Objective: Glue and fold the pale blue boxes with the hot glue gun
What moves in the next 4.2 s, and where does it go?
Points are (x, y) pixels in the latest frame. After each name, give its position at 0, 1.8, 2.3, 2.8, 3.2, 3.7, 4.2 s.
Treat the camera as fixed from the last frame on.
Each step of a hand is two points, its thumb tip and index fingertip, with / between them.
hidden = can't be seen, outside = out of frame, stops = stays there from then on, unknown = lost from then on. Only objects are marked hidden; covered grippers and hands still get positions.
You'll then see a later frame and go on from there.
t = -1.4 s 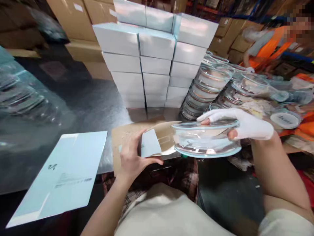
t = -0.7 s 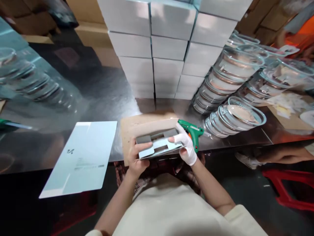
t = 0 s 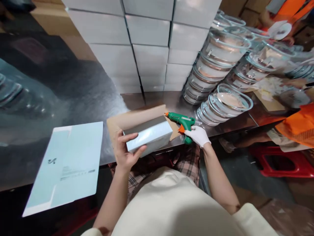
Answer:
pale blue box: (150, 138) (153, 156) (156, 158) (154, 153) (149, 91) outside outside
pale blue box: (68, 165) (68, 165) (68, 165) (68, 165) (68, 165) (68, 165) (54, 163)
green hot glue gun: (182, 122) (181, 119) (176, 117) (176, 117) (176, 117) (176, 117) (167, 121)
left hand: (145, 143)/(135, 133) (143, 147)/(138, 142) (143, 145)/(130, 136) (132, 138)/(133, 140) (84, 135)/(85, 118) (55, 147)/(28, 163) (53, 148)/outside
right hand: (184, 131)/(187, 133) (183, 120)/(186, 129) (176, 142)/(162, 131) (170, 153)/(170, 124) (164, 118)/(170, 107) outside (167, 120)/(168, 116)

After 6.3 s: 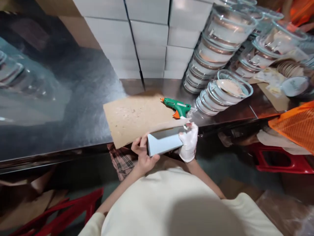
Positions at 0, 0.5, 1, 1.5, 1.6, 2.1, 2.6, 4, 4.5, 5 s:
pale blue box: (166, 143) (146, 137) (155, 134) (160, 135) (159, 135) (156, 135) (157, 136) hidden (237, 111) (184, 100)
green hot glue gun: (178, 108) (178, 108) (177, 118) (175, 136) (173, 133) (191, 116) (179, 107) stops
round lidded glass container: (232, 89) (232, 89) (232, 89) (232, 89) (232, 89) (232, 89) (232, 89) (232, 89) (241, 96) (255, 105)
left hand: (157, 153)/(145, 138) (138, 141)/(133, 136) (147, 132)/(143, 127) (158, 131)/(153, 126) (158, 132)/(154, 126) (148, 134)/(144, 129) (145, 136)/(141, 130) unknown
right hand: (178, 133)/(186, 126) (180, 118)/(186, 120) unknown

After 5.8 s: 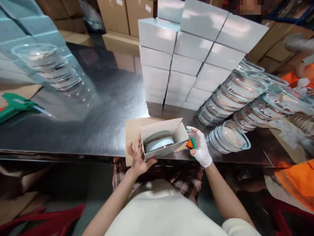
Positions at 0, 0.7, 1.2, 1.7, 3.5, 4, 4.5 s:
pale blue box: (163, 140) (160, 140) (152, 149) (154, 161) (159, 165) (165, 167) (162, 165)
green hot glue gun: (192, 141) (191, 138) (196, 135) (198, 144) (193, 138) (190, 135) (190, 135)
left hand: (157, 159)/(138, 138) (156, 162)/(151, 144) (145, 152)/(141, 144) (146, 151)/(141, 147) (152, 158)/(149, 151) (156, 153)/(146, 140) (158, 157)/(156, 155)
right hand: (193, 149)/(193, 125) (197, 141)/(200, 145) (196, 147)/(198, 146) (202, 156)/(203, 155) (194, 137)/(192, 146) (183, 146)/(175, 142) (173, 162)/(166, 153)

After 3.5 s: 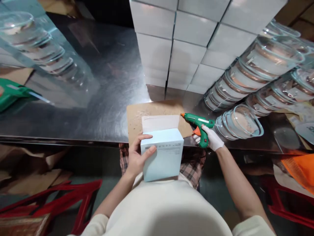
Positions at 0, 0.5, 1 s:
pale blue box: (162, 153) (168, 155) (165, 153)
left hand: (154, 146)/(151, 138) (159, 141)/(147, 127) (160, 145)/(158, 143)
right hand: (200, 124)/(197, 133) (189, 134)/(179, 129) (177, 150)/(170, 141)

